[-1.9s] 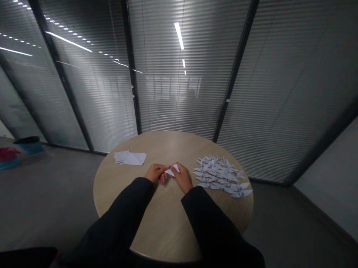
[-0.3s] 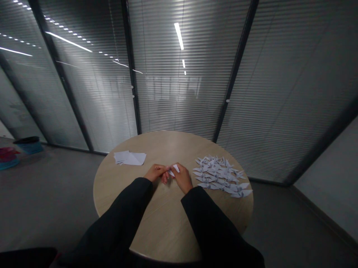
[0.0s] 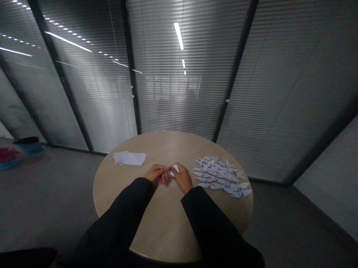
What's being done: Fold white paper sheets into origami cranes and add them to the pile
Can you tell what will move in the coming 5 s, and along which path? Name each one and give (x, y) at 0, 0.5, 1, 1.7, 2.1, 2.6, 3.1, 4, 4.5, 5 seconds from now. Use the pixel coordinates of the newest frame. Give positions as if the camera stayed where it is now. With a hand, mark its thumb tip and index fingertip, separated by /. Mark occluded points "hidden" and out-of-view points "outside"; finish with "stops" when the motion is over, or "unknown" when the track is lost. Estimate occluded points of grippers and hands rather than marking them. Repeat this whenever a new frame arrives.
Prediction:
white origami paper sheet: (174, 170) (174, 170) (174, 170) (173, 169) (172, 171) (171, 173) (170, 176) (170, 173) (173, 168) (174, 168)
left hand: (169, 166)/(167, 178) (169, 165)/(167, 176) (169, 166)/(168, 177) (170, 167)/(170, 162) (169, 167)/(169, 167) (170, 167)/(168, 170) (170, 168)/(168, 171) (170, 168)/(167, 169) (168, 165)/(166, 167) (171, 172)/(171, 163)
right hand: (171, 167)/(170, 170) (172, 167)/(171, 171) (172, 167)/(170, 170) (175, 163)/(173, 169) (174, 164)/(173, 172) (172, 166)/(171, 174) (171, 167)/(169, 175) (173, 166)/(171, 173) (179, 162)/(176, 168) unknown

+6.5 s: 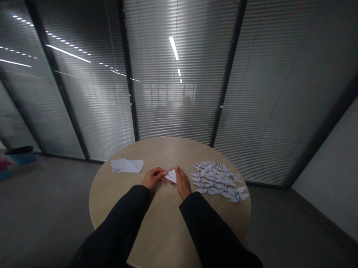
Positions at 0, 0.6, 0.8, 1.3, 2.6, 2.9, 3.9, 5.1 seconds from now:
white origami paper sheet: (172, 176) (171, 175) (169, 172) (169, 170) (167, 168) (167, 168) (173, 170) (167, 176)
left hand: (168, 173)/(167, 174) (166, 172)/(166, 176) (166, 172)/(165, 174) (165, 170)/(163, 172) (165, 172)/(163, 169) (165, 173)/(163, 168) (167, 176)/(167, 171) (161, 167)/(172, 170)
right hand: (177, 165)/(170, 171) (176, 165)/(170, 172) (175, 166)/(171, 173) (171, 172)/(176, 167) (169, 173)/(167, 174) (170, 172)/(168, 173) (183, 165)/(183, 166) (172, 172)/(175, 163)

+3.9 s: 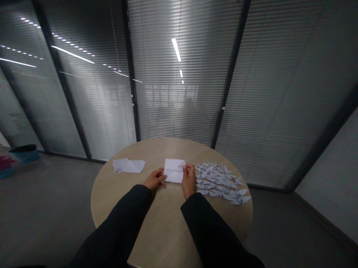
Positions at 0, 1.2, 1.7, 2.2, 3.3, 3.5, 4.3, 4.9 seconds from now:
white origami paper sheet: (174, 170) (169, 177) (168, 179) (169, 178) (168, 182) (168, 182) (169, 186) (165, 191)
left hand: (169, 177)/(168, 171) (163, 167)/(173, 171) (165, 172)/(175, 176) (169, 179)/(173, 179) (167, 183)/(168, 181) (167, 183)/(168, 180) (167, 182)/(168, 184) (167, 183)/(167, 185)
right hand: (184, 166)/(184, 167) (173, 173)/(176, 164) unknown

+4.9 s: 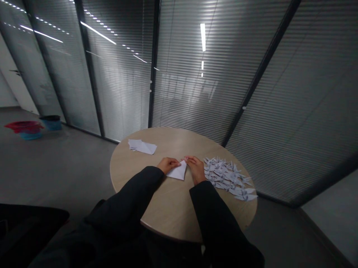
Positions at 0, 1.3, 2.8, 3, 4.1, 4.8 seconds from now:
white origami paper sheet: (178, 171) (188, 165) (187, 167) (187, 167) (183, 163) (182, 163)
left hand: (182, 165)/(180, 167) (183, 164)/(181, 166) (183, 166)/(180, 169) (183, 165)/(181, 169) (181, 175)/(183, 156) (181, 171)/(182, 157)
right hand: (184, 159)/(185, 158) (185, 160)/(189, 156) (194, 156)/(201, 153) (195, 156)/(201, 153) (186, 160)/(186, 161) (186, 159)/(187, 161)

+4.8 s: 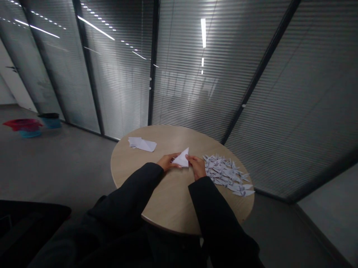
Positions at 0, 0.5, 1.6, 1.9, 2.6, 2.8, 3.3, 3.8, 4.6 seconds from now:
white origami paper sheet: (182, 159) (181, 157) (180, 156) (181, 158) (176, 155) (175, 154) (176, 155) (176, 157) (179, 159)
left hand: (181, 168)/(182, 154) (177, 154)/(179, 152) (175, 152)/(171, 156) (177, 154)/(174, 153) (176, 154)/(176, 154) (175, 154)/(175, 153) (175, 153)/(176, 153) (175, 154)/(176, 156) (180, 163)/(182, 158)
right hand: (185, 156)/(186, 158) (186, 154)/(186, 155) (187, 155)/(190, 152) (186, 158)/(190, 151) (186, 160)/(181, 158) (185, 162)/(180, 157) (181, 161)/(180, 159) (180, 164)/(179, 162) (184, 157)/(184, 159)

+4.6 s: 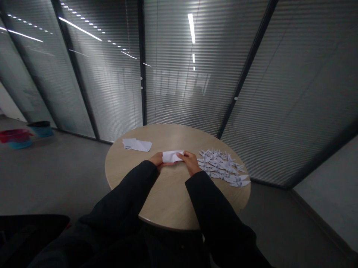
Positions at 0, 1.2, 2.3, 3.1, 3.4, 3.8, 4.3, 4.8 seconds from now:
white origami paper sheet: (172, 156) (177, 150) (175, 154) stops
left hand: (173, 161)/(176, 155) (173, 153)/(174, 150) (174, 155)/(172, 153) (173, 155)/(172, 147) (173, 155)/(170, 149) (174, 154)/(170, 148) (173, 152)/(170, 149) (170, 149)/(169, 150)
right hand: (177, 154)/(177, 156) (180, 152)/(181, 152) (178, 154)/(184, 146) (178, 154)/(178, 150) stops

